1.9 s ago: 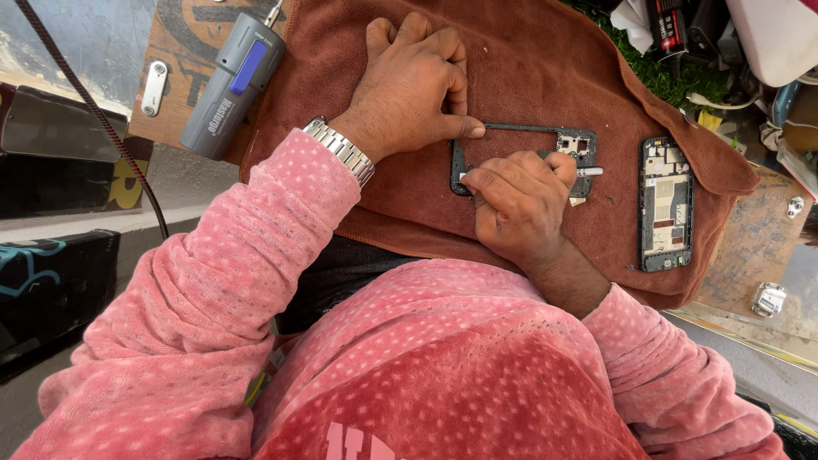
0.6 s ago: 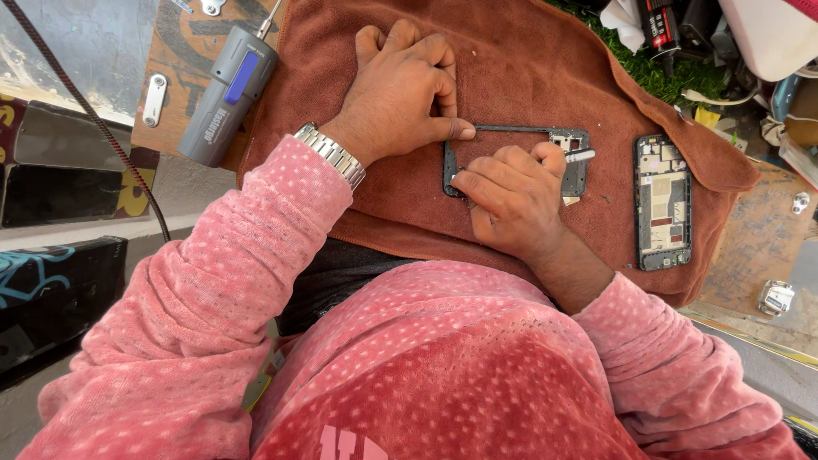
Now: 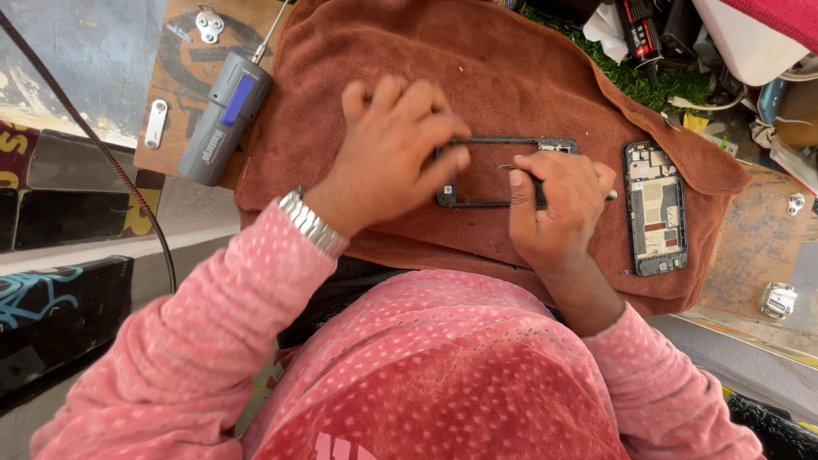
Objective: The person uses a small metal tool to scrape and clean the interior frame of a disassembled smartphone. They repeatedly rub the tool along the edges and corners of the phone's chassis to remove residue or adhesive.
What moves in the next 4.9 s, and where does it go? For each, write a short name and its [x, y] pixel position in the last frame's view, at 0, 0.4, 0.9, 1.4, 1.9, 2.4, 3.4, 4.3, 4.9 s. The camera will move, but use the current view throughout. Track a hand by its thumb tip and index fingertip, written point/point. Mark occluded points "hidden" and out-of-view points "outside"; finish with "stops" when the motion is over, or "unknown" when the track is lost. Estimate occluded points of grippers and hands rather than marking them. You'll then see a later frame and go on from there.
slim metal scraping tool: [556, 180] [569, 191] [560, 188] [595, 193] [574, 220] [550, 134] [545, 129] [573, 172] [509, 162]
left hand: [466, 163]/[453, 143] [477, 179]/[457, 174] [479, 182]/[465, 178] [447, 174]/[447, 173] [452, 142]/[436, 118] [479, 269]/[481, 166] [482, 264]/[471, 170] [439, 157]/[434, 152] [438, 144]/[450, 138]
right hand: [509, 170]/[514, 164] [524, 176]/[532, 165] [506, 181]/[516, 166] [497, 217]/[539, 138] [477, 208]/[537, 147] [511, 133]/[506, 106] [500, 131]/[485, 112] [521, 157]/[526, 138] [462, 163]/[455, 151]

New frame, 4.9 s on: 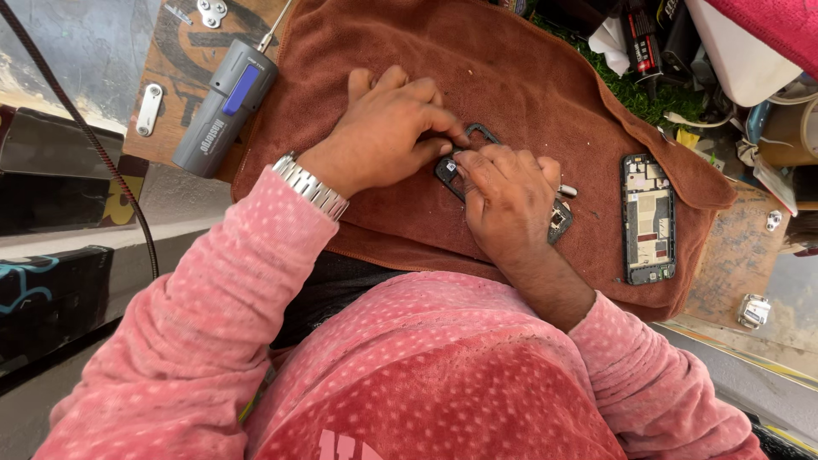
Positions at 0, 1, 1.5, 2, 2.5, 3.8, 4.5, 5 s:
left hand: [444, 151]/[457, 146] [453, 155]/[461, 128] stops
right hand: [468, 172]/[461, 159] [467, 175]/[448, 158] [464, 176]/[450, 167] [459, 177]/[440, 169] [461, 178]/[445, 168] [464, 181]/[446, 174] [462, 177]/[453, 163] [466, 186]/[450, 165]

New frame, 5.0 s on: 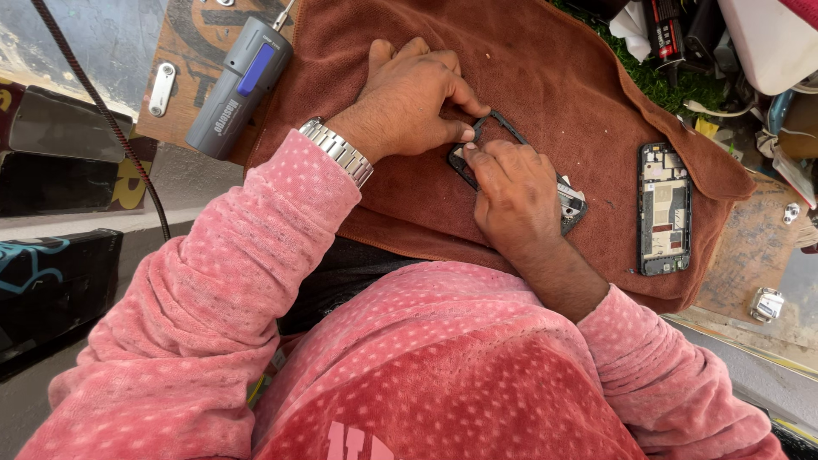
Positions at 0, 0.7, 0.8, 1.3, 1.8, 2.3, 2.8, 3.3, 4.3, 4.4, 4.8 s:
slim metal scraping tool: [521, 174] [524, 173] [521, 174] [536, 162] [531, 183] [523, 178] [517, 183] [516, 181] [516, 179] [520, 175] [522, 173]
right hand: [483, 174]/[466, 152] [490, 174]/[471, 155] [484, 171]/[473, 153] [495, 154]/[502, 139] [483, 176]/[494, 164] [485, 172]/[482, 156] [486, 175]/[480, 157] [479, 177]/[472, 164] [483, 180]/[473, 166] [485, 176]/[475, 167] [490, 181]/[475, 170]

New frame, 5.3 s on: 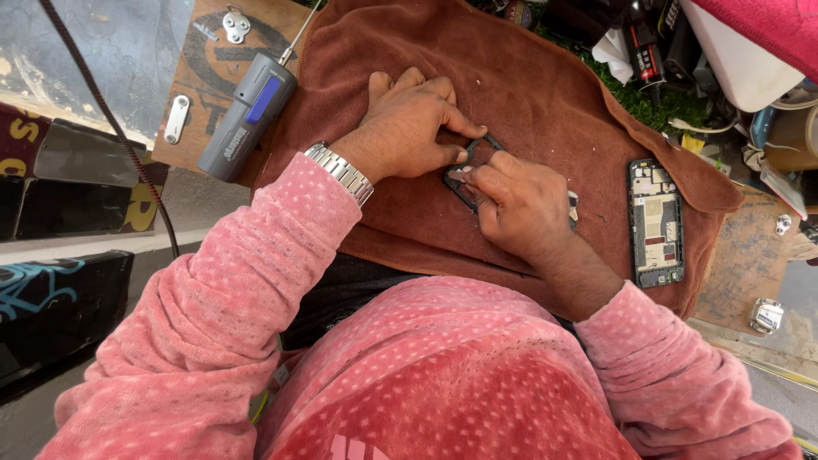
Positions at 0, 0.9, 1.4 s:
slim metal scraping tool: [514, 189] [523, 192] [530, 188]
left hand: [464, 165]/[475, 138] [466, 162]/[475, 137] [466, 172]/[455, 161]
right hand: [473, 187]/[471, 181] [487, 188]/[484, 179] [492, 179]/[497, 169]

